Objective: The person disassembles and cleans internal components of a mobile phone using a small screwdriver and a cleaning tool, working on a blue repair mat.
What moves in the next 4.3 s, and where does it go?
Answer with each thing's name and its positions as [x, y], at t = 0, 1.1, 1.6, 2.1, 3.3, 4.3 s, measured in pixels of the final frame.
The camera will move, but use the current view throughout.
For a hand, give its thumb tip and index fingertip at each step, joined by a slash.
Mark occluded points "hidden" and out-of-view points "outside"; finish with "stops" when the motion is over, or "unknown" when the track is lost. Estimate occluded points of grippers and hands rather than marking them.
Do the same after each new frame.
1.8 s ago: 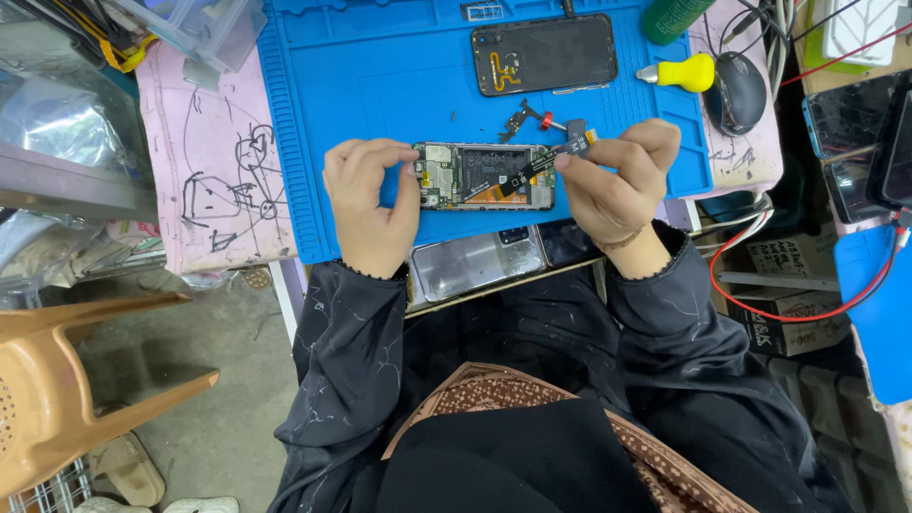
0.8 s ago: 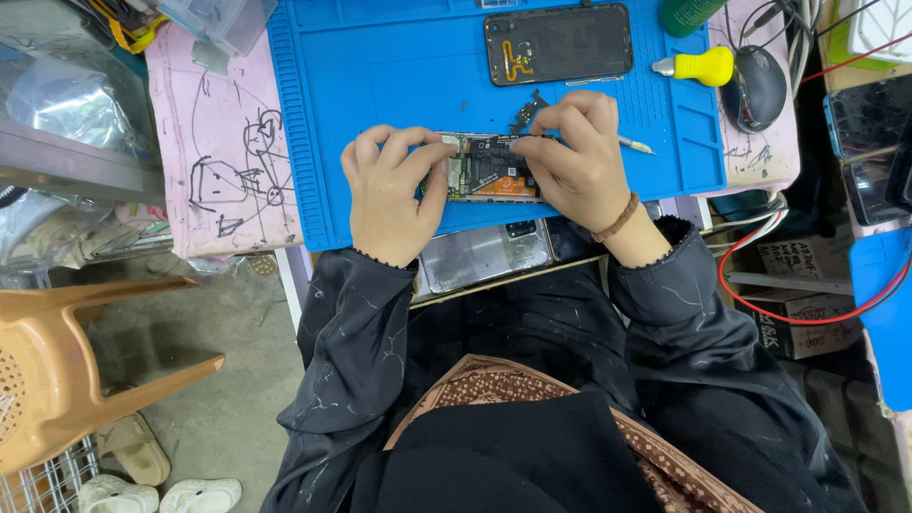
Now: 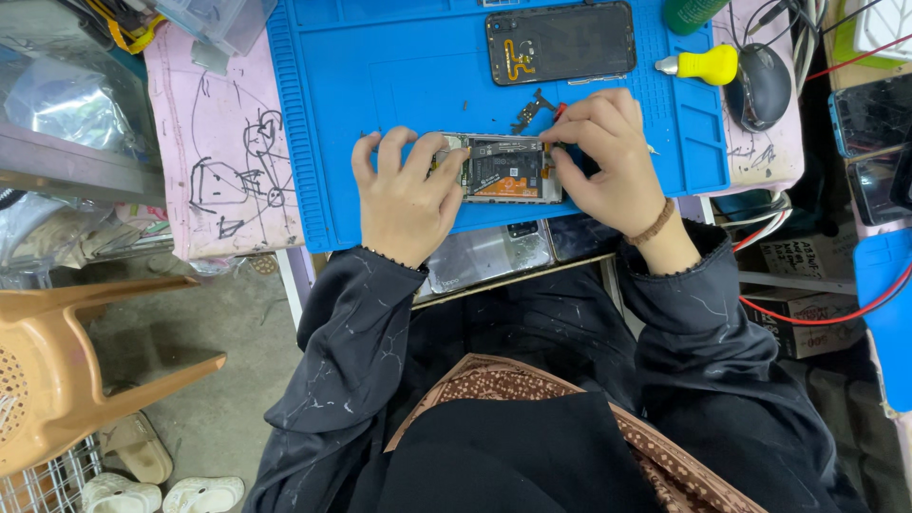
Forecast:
black ribbon flex cable: [506, 148] [517, 151] [490, 164] [487, 162] [504, 125] [507, 139]
right hand: [559, 153]/[548, 138] [554, 113]/[545, 114] [468, 150]/[455, 128] [468, 145]/[456, 125] [501, 117]/[517, 127] [487, 141]/[500, 137]

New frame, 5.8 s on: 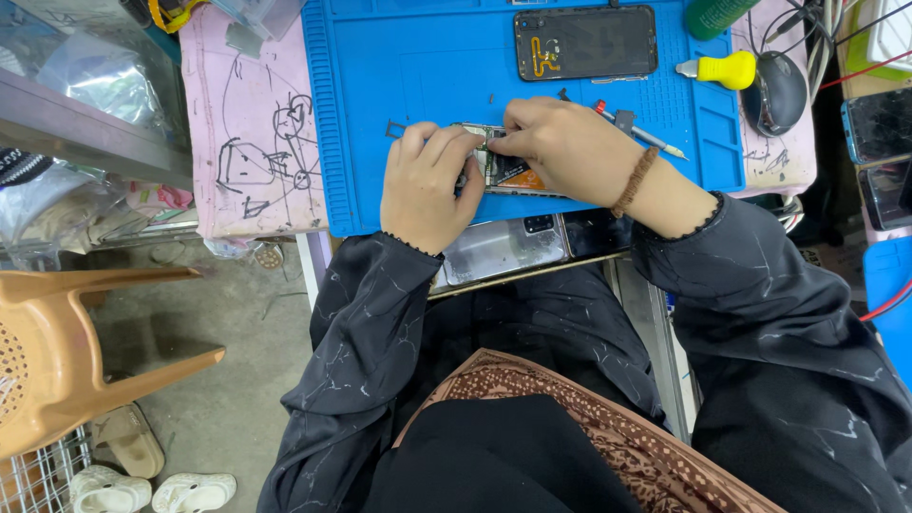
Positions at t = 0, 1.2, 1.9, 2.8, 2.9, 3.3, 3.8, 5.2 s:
opened phone with exposed battery: [502, 162] [523, 160] [525, 162] [528, 164] [529, 163] [532, 162] [527, 164] [534, 163]
black ribbon flex cable: [499, 137] [540, 140] [544, 143] stops
black plastic speaker cover: [623, 123] hidden hidden hidden hidden hidden hidden [648, 143]
left hand: [471, 161]/[478, 138] [488, 169]/[504, 139] [520, 193]/[519, 149] stops
right hand: [519, 164]/[490, 145] [603, 153]/[573, 129] [618, 163]/[581, 149] [622, 152]/[580, 150] [623, 152]/[579, 151] [612, 158]/[581, 148] [617, 155]/[580, 152] [637, 154]/[643, 115]

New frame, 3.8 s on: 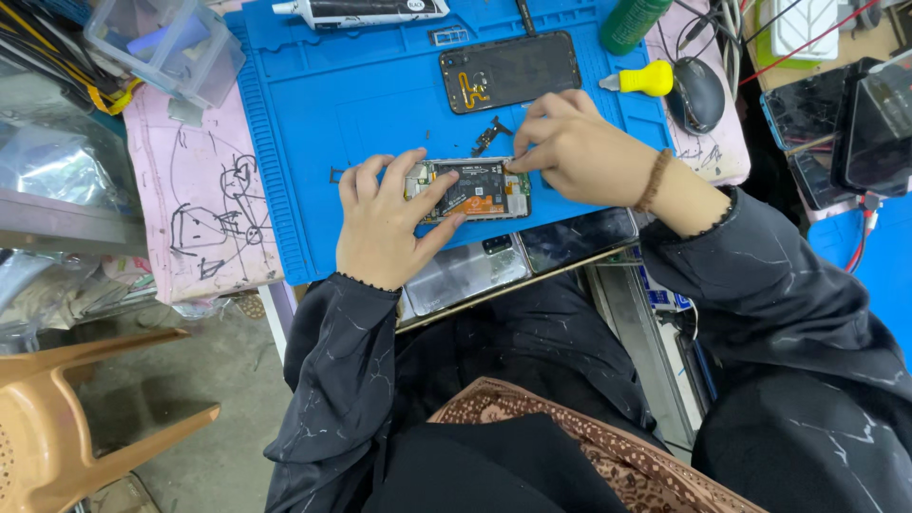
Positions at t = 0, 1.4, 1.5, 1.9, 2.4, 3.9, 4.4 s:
black plastic speaker cover: hidden [555, 163] [537, 173] [522, 185] stops
small screwdriver with red cap: [566, 138] [566, 138] [566, 138] [566, 138] [566, 138] [570, 110] [579, 134]
left hand: [459, 218]/[450, 177] [455, 217]/[449, 177] [455, 217]/[449, 176] [456, 216]/[448, 176] [458, 216]/[460, 175] [503, 237]/[520, 198] [513, 240]/[521, 182]
right hand: [548, 170]/[513, 172] [565, 168]/[563, 131] [545, 178]/[541, 140] [528, 187]/[520, 153] [526, 189]/[521, 149] [551, 129]/[550, 121] [570, 142]/[569, 123]

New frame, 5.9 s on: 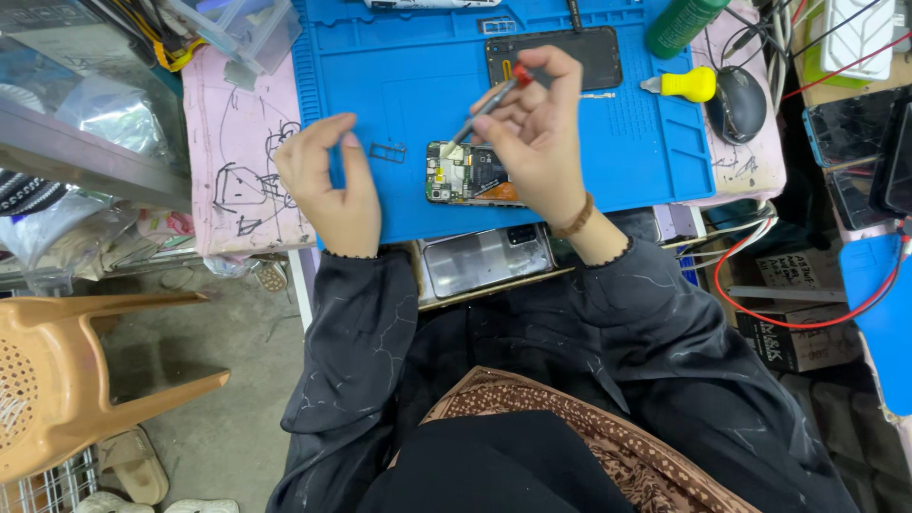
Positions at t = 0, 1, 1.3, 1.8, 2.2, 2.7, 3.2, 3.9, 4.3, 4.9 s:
opened phone with exposed battery: [487, 174] [487, 174] [487, 174] [495, 175] [492, 173] [490, 171] [513, 171] [497, 176] [490, 129] [467, 77]
black ribbon flex cable: [515, 156] [515, 156] [515, 156] [515, 156] [515, 156] [515, 156] [515, 156] [500, 156] [508, 115] [492, 71]
black plastic speaker cover: hidden [552, 175] [552, 175] [557, 177] [557, 176] [558, 173] [507, 124] [412, 95] stops
small screwdriver with red cap: [487, 107] [603, 75] [636, 87] [622, 98] [634, 92] [623, 101] [610, 118] stops
left hand: [355, 139]/[358, 123] [378, 155]/[383, 141] [533, 212]/[535, 165] [558, 227]/[557, 164] [576, 212]/[564, 137] [578, 216]/[568, 145] [504, 120]/[493, 93] [295, 138]/[216, 102] [343, 116]/[328, 106] [447, 112]/[446, 67]
right hand: [482, 122]/[524, 59] [606, 77]/[654, 26] [639, 87]/[684, 35] [623, 97]/[667, 48] [637, 91]/[684, 59] [623, 101]/[673, 64] [611, 105]/[625, 90] [507, 218]/[498, 147] [500, 178]/[522, 95] [536, 94]/[566, 64]

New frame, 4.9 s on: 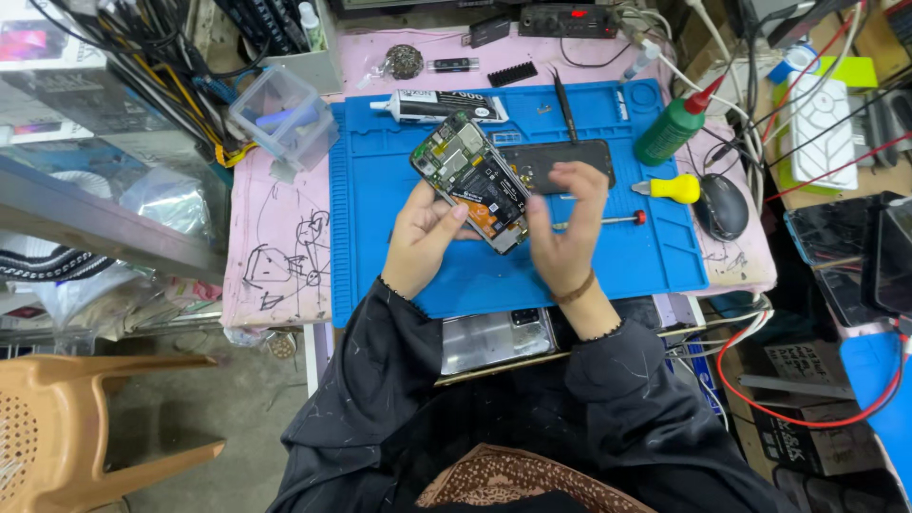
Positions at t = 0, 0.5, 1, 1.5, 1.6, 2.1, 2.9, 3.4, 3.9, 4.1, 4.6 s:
opened phone with exposed battery: [477, 182] [478, 186] [467, 221] [473, 193] [466, 213] [466, 213] [468, 212] [463, 216] [438, 205] stops
black ribbon flex cable: [499, 175] [501, 183] [500, 187] [499, 190] [490, 206] [483, 206] [483, 214] [487, 239] [517, 256] [510, 229] [487, 239]
left hand: [460, 209]/[461, 174] [462, 214]/[451, 168] [496, 274]/[454, 173] [467, 230]/[466, 192] [468, 253]/[459, 186] [484, 276]/[477, 181] [486, 255]/[472, 175] [487, 274]/[477, 183] [434, 247]/[444, 160] [424, 241]/[441, 160] [406, 233]/[450, 168]
right hand: [534, 197]/[557, 176] [514, 219]/[522, 203] [515, 235]/[516, 235] [515, 223]/[524, 192] [512, 230]/[511, 200] [473, 246]/[474, 234] [474, 247]/[476, 235] [492, 239]/[490, 208] [523, 240]/[524, 209] [534, 244]/[528, 225] [500, 257]/[494, 238]

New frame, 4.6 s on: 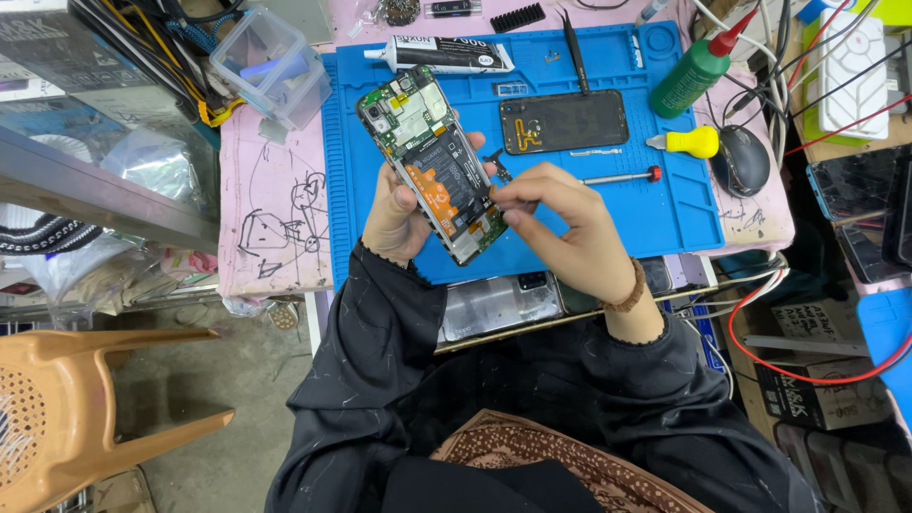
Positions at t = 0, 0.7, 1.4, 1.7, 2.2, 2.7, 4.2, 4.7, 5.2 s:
opened phone with exposed battery: [433, 165] [432, 166] [430, 173] [427, 177] [425, 180] [435, 167] [430, 143] stops
black ribbon flex cable: [492, 200] [483, 206] [491, 222] [501, 252] [489, 255] [496, 210] [457, 194] [471, 190] [469, 198]
small screwdriver with red cap: [611, 178] [611, 178] [611, 178] [611, 178] [611, 178] [611, 178] [512, 194] [507, 194] hidden
left hand: [404, 193]/[451, 120] [408, 193]/[454, 122] [404, 210]/[452, 125] [400, 218]/[455, 129] [397, 228]/[456, 132] [420, 209]/[457, 122] [375, 132]/[451, 113] stops
right hand: [507, 219]/[501, 198] [490, 255]/[478, 237] [506, 250]/[510, 232] [511, 258]/[502, 236] [501, 272]/[497, 245] [499, 265]/[482, 246] [514, 211]/[485, 196] [510, 214]/[489, 201] [504, 214]/[485, 204]

